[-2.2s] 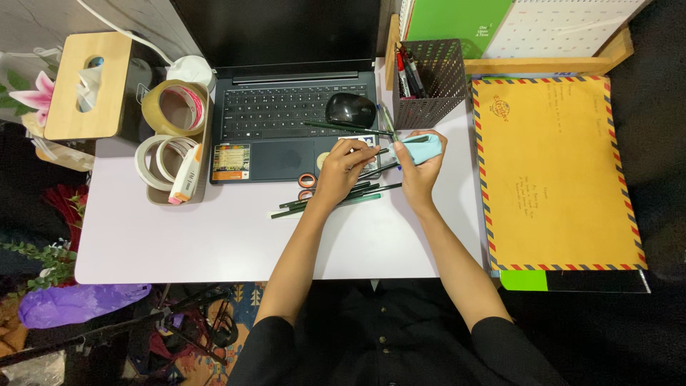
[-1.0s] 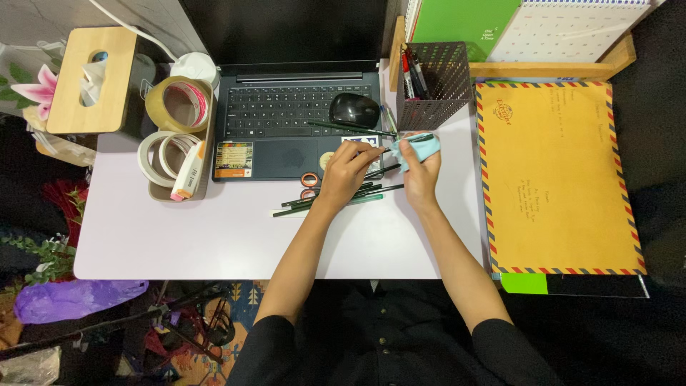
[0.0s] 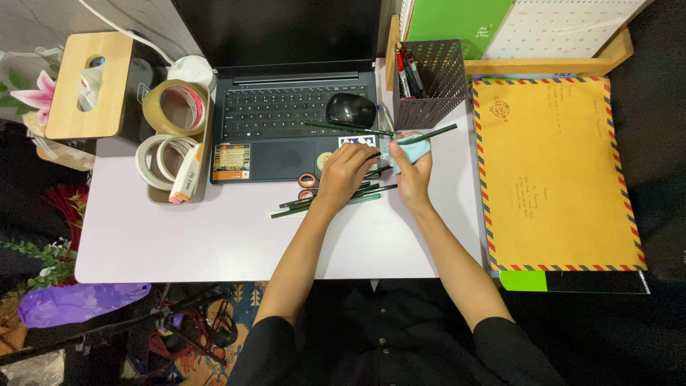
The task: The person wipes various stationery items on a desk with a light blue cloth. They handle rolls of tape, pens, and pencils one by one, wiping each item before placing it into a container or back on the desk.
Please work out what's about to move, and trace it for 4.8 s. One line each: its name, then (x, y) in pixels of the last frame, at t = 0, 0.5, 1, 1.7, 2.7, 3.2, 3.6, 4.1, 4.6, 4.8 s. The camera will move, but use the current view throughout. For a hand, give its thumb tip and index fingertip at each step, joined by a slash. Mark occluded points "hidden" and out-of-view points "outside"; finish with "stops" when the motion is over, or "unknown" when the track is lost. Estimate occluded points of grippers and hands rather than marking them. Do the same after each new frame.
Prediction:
light blue cloth: (413, 151) (424, 146) (403, 153) (403, 156) (448, 143) (438, 148) (419, 150) (404, 153) (419, 151) (442, 145)
dark green pencil: (405, 143) (426, 136) (413, 139) (341, 97) (414, 56) stops
dark green pencil: (347, 129) (347, 129) (347, 129) (347, 129) (347, 129) (350, 132) (341, 130) (402, 138) (423, 143) (412, 146)
left hand: (377, 162)/(375, 150) (375, 160)/(373, 150) (379, 164)/(369, 142) (353, 108)/(351, 102) (354, 121)/(354, 118) (326, 133)/(328, 127) (314, 138)/(314, 136) (370, 162)/(370, 154) (379, 164)/(381, 156) (374, 157)/(373, 150)
right hand: (395, 145)/(405, 138) (407, 140)/(416, 133) (384, 152)/(396, 143) (390, 151)/(404, 142) (434, 134)/(454, 129) (424, 143)/(444, 133) (403, 150)/(423, 134) (398, 150)/(414, 135) (412, 142)/(416, 141) (438, 135)/(438, 134)

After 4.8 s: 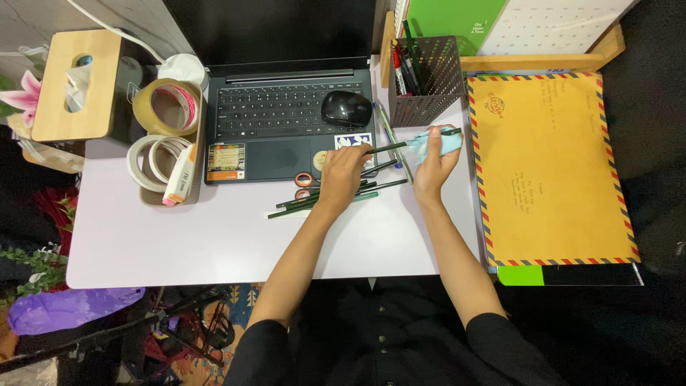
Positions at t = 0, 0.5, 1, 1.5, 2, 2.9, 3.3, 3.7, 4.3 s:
light blue cloth: (439, 143) (446, 141) (445, 143) (437, 144) (417, 150) (362, 183) (379, 164) (426, 139) (400, 152)
dark green pencil: (408, 143) (405, 141) (405, 143) (414, 143) (423, 137) (331, 149) (329, 142) (375, 140) (395, 142)
left hand: (371, 156)/(370, 149) (366, 158)/(359, 145) (367, 159)/(360, 148) (371, 164)/(364, 155) (373, 164)/(368, 162) (315, 133)/(325, 138) (301, 128)/(310, 133) (343, 145)/(343, 141) (370, 167)/(368, 161)
right hand: (435, 132)/(435, 132) (448, 128)/(443, 131) (447, 130)/(442, 133) (437, 132)/(432, 133) (409, 140)/(411, 138) (349, 184)/(350, 181) (365, 160)/(369, 160) (421, 129)/(419, 130) (392, 141)/(394, 141)

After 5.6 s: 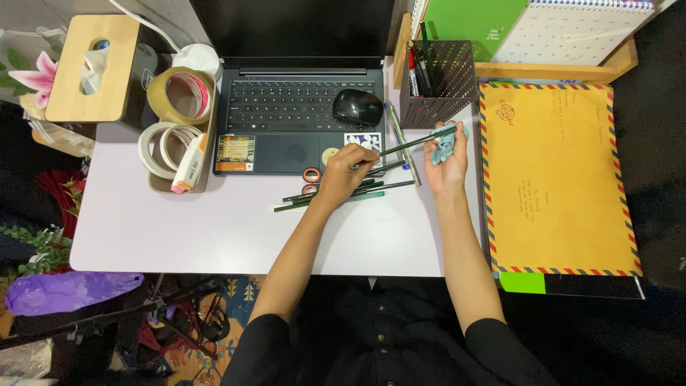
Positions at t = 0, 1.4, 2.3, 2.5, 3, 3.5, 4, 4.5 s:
light blue cloth: (444, 145) (420, 147) (379, 176) (380, 174) (378, 177) (418, 148) (458, 142) (466, 143)
dark green pencil: (405, 146) (424, 133) (363, 136) (351, 138) (337, 130) (355, 140) (347, 91) hidden
left hand: (376, 162)/(376, 158) (382, 165)/(379, 153) (366, 150)/(368, 149) (349, 139)/(351, 141) (339, 133)/(340, 133) (351, 141)/(351, 136) (328, 98)/(327, 92) (420, 71)/(404, 38)
right hand: (462, 125)/(451, 126) (420, 133)/(415, 132) (365, 172)/(365, 166) (365, 172)/(367, 169) (365, 173)/(367, 170) (407, 139)/(407, 143) (459, 126)/(457, 131) (472, 127)/(468, 131)

